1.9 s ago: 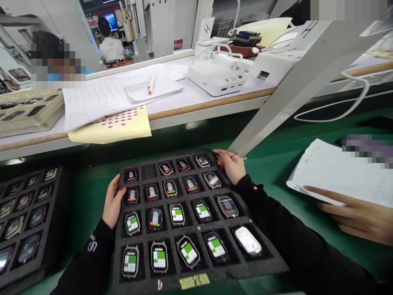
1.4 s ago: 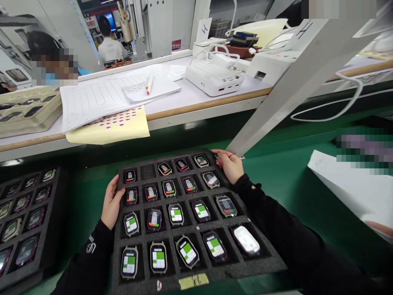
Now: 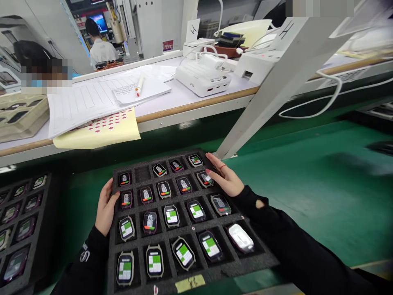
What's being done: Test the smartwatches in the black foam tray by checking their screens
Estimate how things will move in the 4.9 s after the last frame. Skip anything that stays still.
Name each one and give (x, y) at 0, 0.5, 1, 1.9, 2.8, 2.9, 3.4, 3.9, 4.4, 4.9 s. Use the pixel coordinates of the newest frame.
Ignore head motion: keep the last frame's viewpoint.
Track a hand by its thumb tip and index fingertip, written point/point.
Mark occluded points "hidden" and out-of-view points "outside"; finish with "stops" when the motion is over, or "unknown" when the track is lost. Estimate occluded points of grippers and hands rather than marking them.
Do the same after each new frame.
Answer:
right hand: (207, 170)/(206, 153) (212, 166)/(207, 157) (210, 169)/(208, 175) (208, 171)/(204, 173) (208, 176)/(206, 173) (208, 174)/(204, 172) (218, 162)/(215, 175) unknown

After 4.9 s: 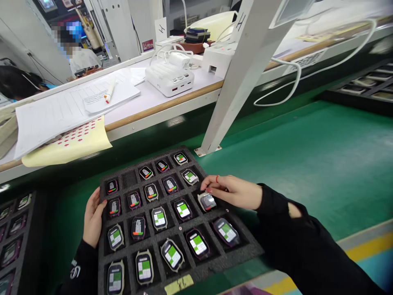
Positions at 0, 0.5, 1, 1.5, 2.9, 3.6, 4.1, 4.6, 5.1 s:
silver-cased smartwatch: (206, 201) (206, 202) (203, 184) (202, 177) (197, 177) (204, 203) stops
left hand: (107, 198)/(101, 187) (106, 198)/(101, 188) (107, 198)/(101, 187) (106, 198)/(101, 187) (106, 198)/(101, 187) (106, 199)/(101, 188) (105, 201)/(101, 190) (105, 204)/(101, 191) (105, 207)/(100, 191)
right hand: (205, 190)/(204, 194) (200, 193)/(200, 199) (199, 174)/(198, 177) (200, 166)/(197, 170) (197, 186)/(193, 172) (202, 191)/(194, 194) (195, 179)/(187, 178) (176, 199)/(164, 191) (158, 208)/(148, 200)

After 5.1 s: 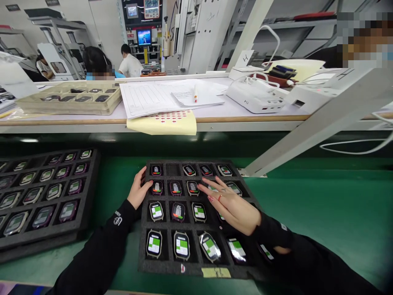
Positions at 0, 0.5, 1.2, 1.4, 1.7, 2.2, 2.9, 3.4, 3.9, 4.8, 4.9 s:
right hand: (210, 198)/(196, 189) (187, 201)/(174, 191) (191, 212)/(172, 206) (194, 221)/(173, 217) (195, 212)/(175, 209) (206, 173)/(193, 169) (219, 169)/(208, 167) (219, 169)/(208, 167) (220, 168)/(209, 164) (204, 174)/(199, 160) (204, 174)/(199, 161)

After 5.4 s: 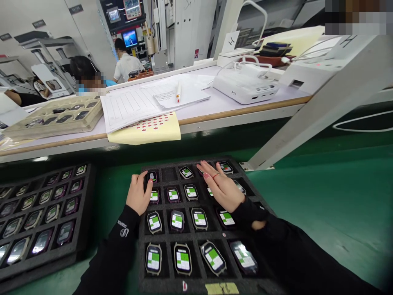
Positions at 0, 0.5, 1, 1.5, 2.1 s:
left hand: (150, 180)/(147, 171) (152, 185)/(153, 176) (152, 187)/(154, 177) (143, 186)/(139, 176) (141, 182)/(139, 175)
right hand: (203, 175)/(194, 162) (217, 171)/(201, 162) (231, 167)/(210, 160) (258, 150)/(233, 151) (265, 174)/(257, 180)

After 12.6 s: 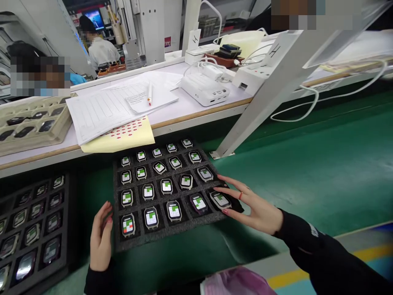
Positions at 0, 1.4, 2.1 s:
left hand: (110, 218)/(108, 203) (114, 209)/(118, 203) (115, 210)/(118, 204)
right hand: (224, 205)/(215, 189) (194, 186)/(193, 175) (187, 182)/(189, 183)

